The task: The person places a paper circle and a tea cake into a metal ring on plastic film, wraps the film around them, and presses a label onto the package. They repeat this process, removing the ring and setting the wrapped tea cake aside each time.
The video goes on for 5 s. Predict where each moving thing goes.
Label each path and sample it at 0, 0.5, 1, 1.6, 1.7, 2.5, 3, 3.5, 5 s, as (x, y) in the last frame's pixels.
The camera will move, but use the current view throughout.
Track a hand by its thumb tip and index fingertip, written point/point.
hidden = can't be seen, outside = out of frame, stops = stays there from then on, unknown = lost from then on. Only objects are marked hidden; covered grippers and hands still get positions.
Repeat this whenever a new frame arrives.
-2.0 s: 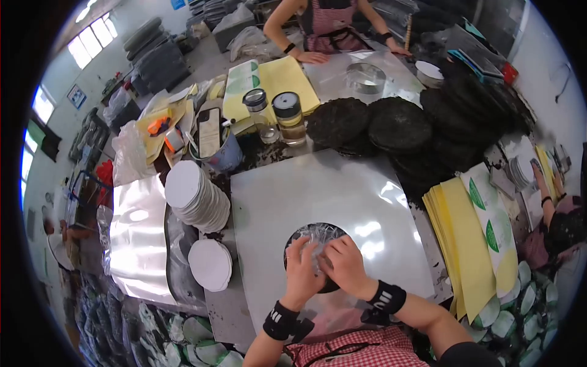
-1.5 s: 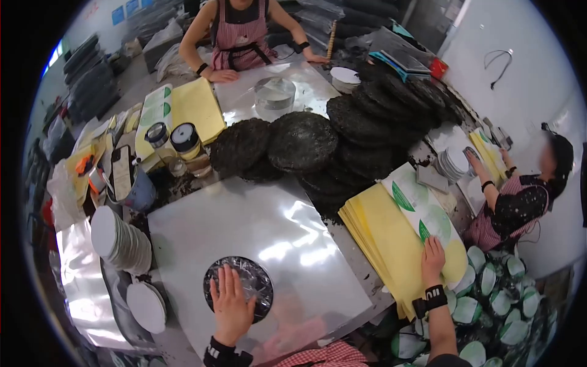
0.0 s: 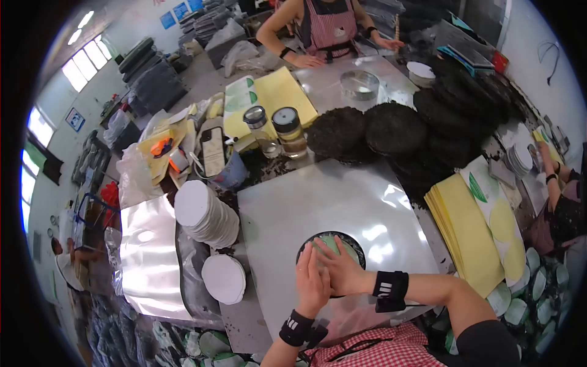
metal ring: (331, 263) (344, 286) (359, 285) (312, 346) (306, 317) (331, 254) stops
dark round tea cake: (395, 129) (395, 129) (395, 129) (395, 129) (395, 129) (395, 129) (389, 129) (392, 109) (333, 245)
round green and white label: (332, 261) (343, 274) hidden hidden hidden hidden hidden hidden hidden
white paper circle: (223, 279) (223, 279) (223, 279) (223, 279) (223, 279) (223, 274) (209, 283) (219, 278) hidden
left hand: (329, 271)/(312, 248) (319, 290)/(315, 279) (241, 350)/(241, 344) (275, 321)/(274, 319) (272, 325)/(272, 321) (241, 288)/(240, 285) (260, 311)/(266, 304) (238, 283)/(233, 280) (327, 267)/(320, 234)
right hand: (320, 286)/(312, 261) (361, 258)/(355, 249) (385, 268)/(383, 259) (349, 348)/(350, 336) (342, 330)/(344, 318) (405, 200)/(401, 194) (396, 163)/(393, 140) (418, 133)/(412, 116) (337, 244)/(331, 224)

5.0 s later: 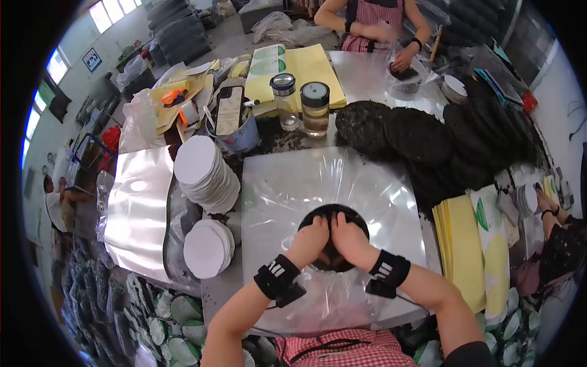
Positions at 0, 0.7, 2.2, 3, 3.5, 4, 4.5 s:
dark round tea cake: (334, 236) (333, 237) (334, 244) (330, 246) stops
round green and white label: (489, 213) (489, 213) (489, 213) (489, 213) (487, 213) (343, 248) (324, 247)
clear plastic film sheet: (332, 239) (331, 239) (316, 242) (331, 244) (332, 242) (324, 239) (330, 244)
left hand: (323, 257)/(323, 221) (329, 285)/(314, 261) (326, 255)/(304, 230) (343, 263)/(327, 231) (343, 262)/(328, 231) (343, 263)/(336, 239) (333, 262)/(327, 234)
right hand: (337, 235)/(336, 213) (332, 258)/(341, 233) (345, 238)/(325, 239) (469, 224)/(471, 219) (479, 223)/(480, 222) (350, 278)/(353, 274) (318, 254)/(317, 223)

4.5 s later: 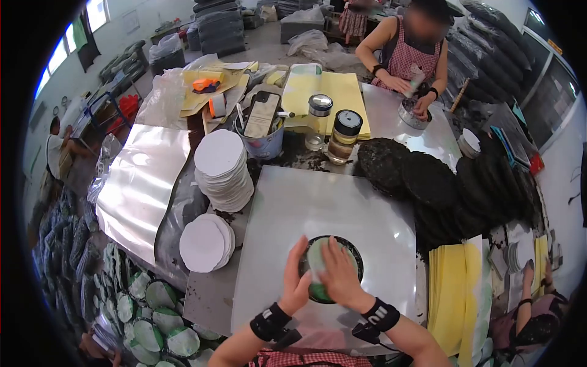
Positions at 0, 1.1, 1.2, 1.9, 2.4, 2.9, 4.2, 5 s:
metal ring: (330, 269) (336, 302) (345, 304) (340, 298) (343, 263) (334, 266) stops
dark round tea cake: (330, 268) (325, 270) (287, 278) hidden hidden hidden hidden hidden
dark round tea cake: (429, 181) (429, 181) (429, 181) (429, 181) (429, 181) (429, 181) (339, 239) (326, 252)
round green and white label: (328, 268) (324, 271) (285, 280) hidden hidden hidden hidden hidden
clear plastic film sheet: (330, 266) (325, 270) (287, 278) hidden hidden hidden hidden hidden
clear plastic film sheet: hidden hidden hidden (334, 273) (337, 266) (338, 259) stops
white paper circle: hidden hidden hidden (205, 247) (205, 247) (203, 241) (342, 278) hidden
left hand: (333, 284)/(333, 256) (292, 279)/(289, 275) (255, 284)/(259, 279) (253, 330)/(257, 327) (263, 332)/(261, 328) (216, 263)/(209, 250) (328, 278)/(329, 275) (327, 282)/(330, 233)
right hand: (320, 273)/(325, 244) (368, 284)/(367, 275) (372, 287)/(369, 281) (347, 333)/(356, 319) (340, 304)/(352, 290) (363, 353)/(364, 344) (377, 263)/(379, 251) (339, 262)/(347, 234)

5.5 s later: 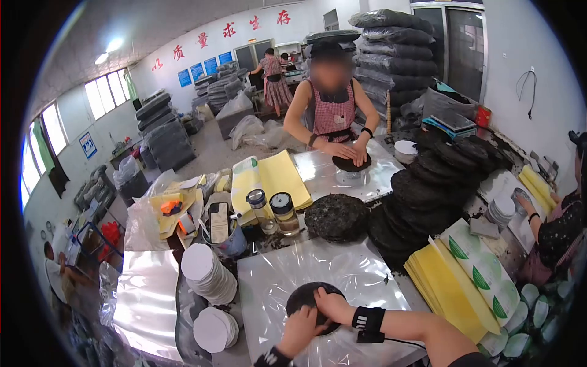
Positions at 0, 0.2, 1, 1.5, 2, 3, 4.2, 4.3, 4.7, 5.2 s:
round green and white label: (505, 302) (505, 302) (505, 302) (505, 302) (505, 302) (505, 302) (527, 290) (558, 269) (315, 310) (313, 313)
clear plastic film sheet: (318, 305) (318, 305) (316, 301) (309, 292) (317, 296) (314, 309) (322, 309) (321, 309) (313, 312) (315, 310)
left hand: (324, 334)/(312, 314) outside/(303, 353) (330, 327)/(310, 313) (315, 324)/(305, 313) (329, 319)/(312, 300) (330, 328)/(316, 306) (336, 326)/(324, 302) (337, 326)/(325, 302) (333, 326)/(328, 305) (312, 317)/(303, 293)
right hand: (323, 313)/(318, 294) (329, 323)/(318, 292) (385, 307)/(391, 298) (323, 315)/(323, 294) (349, 279)/(343, 271) (326, 325)/(324, 323) (540, 296)/(543, 292) (553, 277)/(556, 271) (327, 335)/(325, 304) (304, 323)/(299, 298)

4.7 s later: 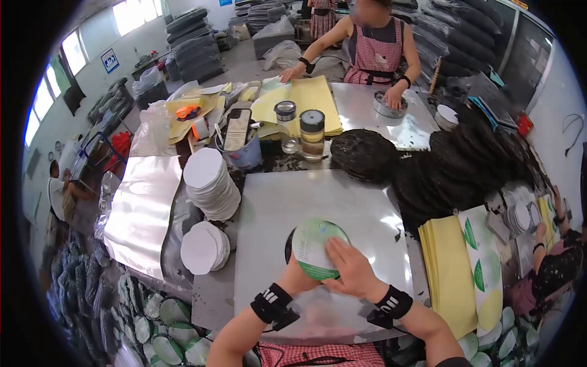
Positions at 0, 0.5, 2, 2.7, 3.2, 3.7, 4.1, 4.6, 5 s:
metal ring: (316, 251) (316, 251) (339, 261) (341, 262) (335, 264) (324, 266) (315, 268) (324, 249) (324, 249)
dark round tea cake: (316, 250) (319, 251) (194, 355) hidden hidden hidden hidden hidden hidden
round green and white label: (321, 249) (315, 250) (192, 356) hidden hidden hidden hidden hidden hidden
clear plastic film sheet: (316, 250) (319, 249) (194, 355) hidden hidden hidden hidden hidden hidden
clear plastic film sheet: hidden hidden (285, 264) (285, 264) (285, 264) (299, 258) (309, 253) (322, 246) (322, 246)
white paper circle: hidden hidden hidden hidden hidden hidden (194, 251) (204, 247) (206, 261)
left hand: (333, 272)/(335, 247) (315, 256)/(313, 225) (201, 358)/(195, 357) (208, 364)/(203, 360) (205, 334)/(203, 331) unknown
right hand: (326, 282)/(334, 245) (304, 261)/(306, 231) (364, 256)/(365, 248) (355, 263)/(360, 253) (351, 280)/(360, 254) unknown

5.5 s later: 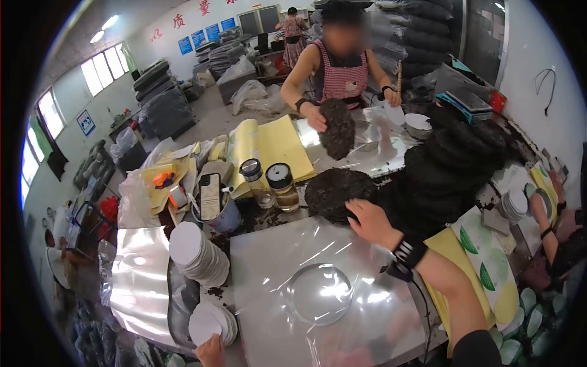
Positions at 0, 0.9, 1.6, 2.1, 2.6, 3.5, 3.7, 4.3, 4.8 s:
dark round tea cake: (339, 193) (317, 294) (321, 292) (317, 291) (316, 299) (315, 304) (314, 303) (305, 310) (315, 312)
clear plastic film sheet: (321, 294) (321, 294) (321, 294) (321, 294) (321, 294) (329, 285) (316, 269) (309, 302) (321, 300)
left hand: (220, 342)/(217, 335) (313, 311)/(311, 290) (311, 299)/(310, 285) (280, 306)/(268, 291) (306, 365)/(304, 348) (323, 317)/(310, 310) (322, 321)/(303, 303) (315, 312)/(292, 293) (327, 325)/(315, 299)
right hand: (353, 222)/(349, 210) (328, 309)/(324, 281) (320, 304)/(316, 288) (311, 317)/(295, 288) (307, 324)/(296, 293) (351, 323)/(363, 297) (315, 294)/(338, 257) (312, 299)/(303, 291) (323, 318)/(321, 314)

